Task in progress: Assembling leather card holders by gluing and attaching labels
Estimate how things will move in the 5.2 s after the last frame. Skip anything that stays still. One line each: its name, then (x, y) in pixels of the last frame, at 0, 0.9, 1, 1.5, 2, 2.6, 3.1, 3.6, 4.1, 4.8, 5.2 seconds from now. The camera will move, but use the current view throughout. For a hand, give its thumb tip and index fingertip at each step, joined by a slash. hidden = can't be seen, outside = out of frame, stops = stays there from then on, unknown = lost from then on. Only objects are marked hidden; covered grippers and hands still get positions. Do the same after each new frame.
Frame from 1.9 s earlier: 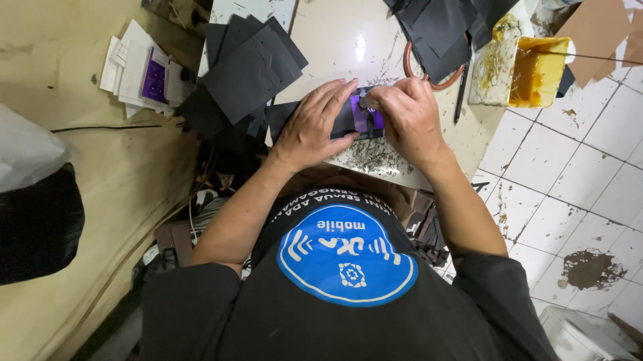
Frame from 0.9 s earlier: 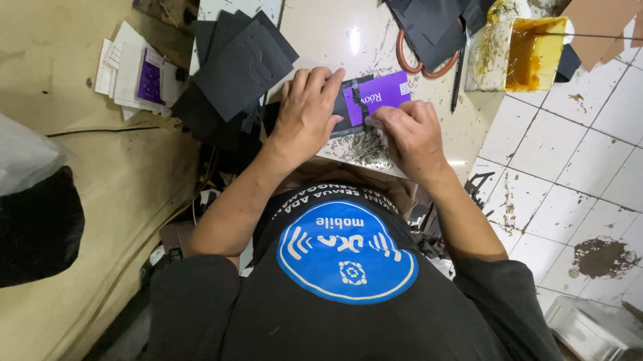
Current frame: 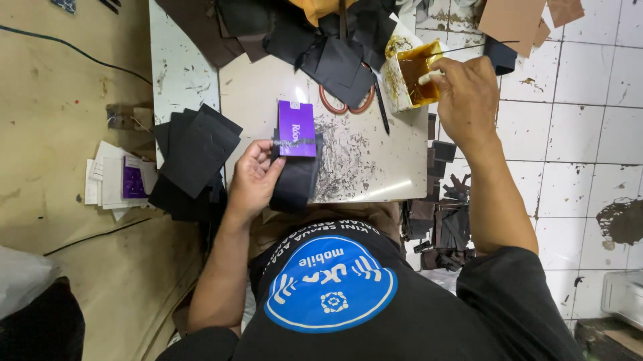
black leather card holder with purple card: (296, 155) (298, 147) (297, 145) (297, 147) (294, 150) (291, 146) (297, 151) (301, 150) (297, 141) (295, 137) (294, 135)
white glue applicator stick: (430, 77) (338, 140) (333, 139) (334, 156) (366, 167) (292, 156) (308, 193) (394, 137) (395, 124) stops
left hand: (285, 159)/(282, 146) (277, 157)/(267, 127) (277, 156)/(266, 123) (282, 159)/(263, 122) (280, 160)/(259, 126) (269, 156)/(256, 124) (272, 154)/(257, 124) (292, 203)/(304, 190) (305, 188)/(300, 178) (288, 152)/(283, 156) (288, 146)/(282, 152)
right hand: (437, 73)/(434, 68) (335, 135)/(332, 129) (330, 132)/(327, 126) (331, 148)/(327, 143) (360, 161)/(359, 153) (285, 153)/(283, 152) (301, 194)/(297, 188) (384, 138)/(397, 134) (383, 132)/(397, 124) (318, 151)/(318, 149) (315, 143)/(308, 135)

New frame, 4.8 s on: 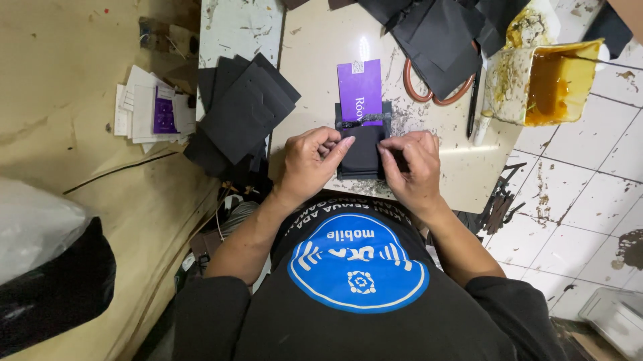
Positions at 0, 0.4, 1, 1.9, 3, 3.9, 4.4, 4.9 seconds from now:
left hand: (349, 142)/(341, 144) (349, 132)/(340, 137) (350, 128)/(340, 135) (349, 129)/(339, 136) (347, 126)/(338, 134) (326, 135)/(336, 113) (338, 149)/(339, 121) (345, 174)/(345, 174)
right hand: (382, 148)/(384, 146) (382, 138)/(377, 127) (385, 136)/(376, 121) (385, 133)/(376, 117) (386, 135)/(369, 114) (330, 136)/(350, 81) (348, 143)/(368, 90) (354, 154)/(351, 146)

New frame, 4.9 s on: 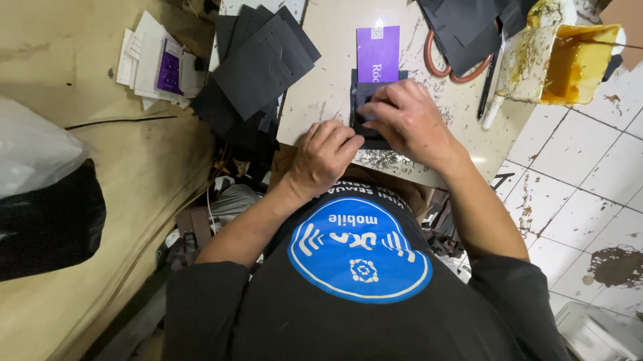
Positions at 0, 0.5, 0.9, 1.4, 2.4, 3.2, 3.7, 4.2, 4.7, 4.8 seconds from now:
black leather card holder with purple card: (374, 89) (376, 90) (375, 92) (374, 95) (379, 87) (378, 94) (375, 77) (378, 131) (373, 127) (373, 127)
left hand: (358, 139)/(358, 140) (358, 138)/(353, 144) (360, 142)/(357, 143) (350, 100)/(355, 89) (400, 163)/(399, 99) (387, 219)/(402, 182) (373, 192)/(342, 200) (355, 164)/(348, 162) (363, 163)/(363, 138) (365, 161)/(363, 138)
right hand: (369, 121)/(366, 113) (367, 135)/(375, 132) (374, 124)/(376, 124) (369, 113)/(385, 91) (398, 87)/(425, 60) (415, 78)/(423, 57) (318, 124)/(329, 54) (526, 68)/(480, 9) (397, 105)/(441, 36) (368, 127)/(412, 51)

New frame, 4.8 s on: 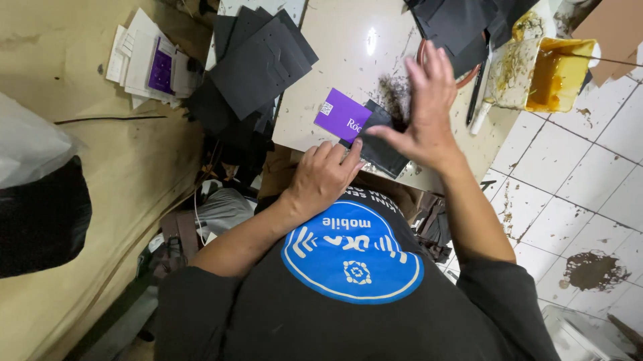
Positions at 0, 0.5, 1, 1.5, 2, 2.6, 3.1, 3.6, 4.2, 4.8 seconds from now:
black leather card holder with purple card: (369, 130) (366, 131) (345, 120) (354, 122) (360, 131) (389, 114) (397, 119) (397, 117) (390, 117) (391, 117)
white glue applicator stick: (480, 118) (480, 118) (480, 118) (480, 118) (485, 117) (606, 135) (579, 85) (573, 86) (434, 100) (429, 89)
left hand: (361, 164)/(359, 140) (361, 166)/(358, 141) (312, 148)/(302, 161) (349, 180)/(347, 175) (336, 165)/(337, 155) (367, 114)/(363, 83) (375, 119)/(381, 89) (378, 135)/(381, 96) (372, 135)/(378, 102) (380, 134)/(394, 103)
right hand: (365, 130)/(409, 57) (361, 116)/(406, 41) (309, 123)/(328, 75) (403, 90)/(398, 67) (461, 126)/(489, 127) (605, 131)/(617, 133) (579, 84)/(590, 70) (577, 82)/(590, 56) (439, 98)/(440, 77) (437, 82)/(439, 61)

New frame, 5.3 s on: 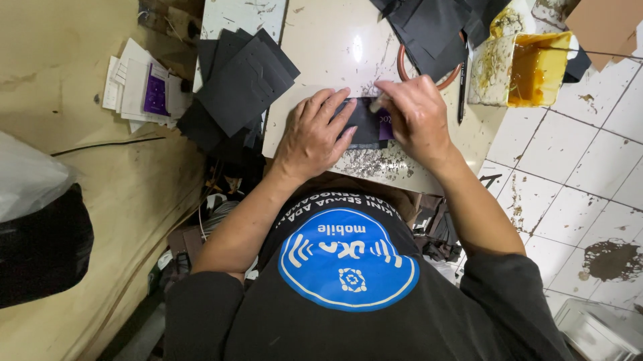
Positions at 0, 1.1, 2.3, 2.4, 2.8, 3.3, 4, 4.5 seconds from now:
white glue applicator stick: (380, 103) (379, 107) (378, 126) (378, 133) (379, 126) (377, 125) (385, 131) (385, 143)
right hand: (379, 101)/(374, 86) (383, 106)/(375, 95) (385, 129)/(377, 122) (386, 133)/(377, 130) (385, 129)/(378, 121) (383, 127)/(376, 120) (387, 133)/(380, 128) (384, 143)/(378, 139)

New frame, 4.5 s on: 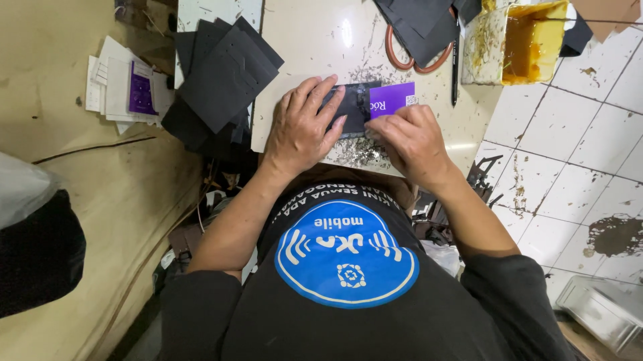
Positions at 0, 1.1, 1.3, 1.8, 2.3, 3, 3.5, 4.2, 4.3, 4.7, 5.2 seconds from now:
black leather card holder with purple card: (363, 108) (353, 157) (351, 172) (348, 173) (353, 173) (359, 191) (371, 232) stops
white glue applicator stick: (372, 130) (387, 121) (370, 101) (364, 90) (441, 112) (453, 106) (452, 112) (450, 113) (452, 111) (456, 116) (464, 126)
left hand: (344, 116)/(343, 91) (343, 119)/(342, 91) (343, 119)/(342, 91) (343, 118)/(342, 91) (337, 111)/(323, 78) (310, 125)/(295, 114) outside outside outside (355, 77)/(367, 60) (375, 96)/(394, 88)
right hand: (374, 130)/(368, 126) (397, 116)/(386, 103) (377, 97)/(370, 82) (366, 84)/(359, 73) (442, 110)/(453, 105) (451, 111)/(459, 114) (442, 116)/(453, 106) (436, 120)/(447, 109) (437, 120)/(448, 108) (438, 122)/(430, 95) (421, 18)/outside

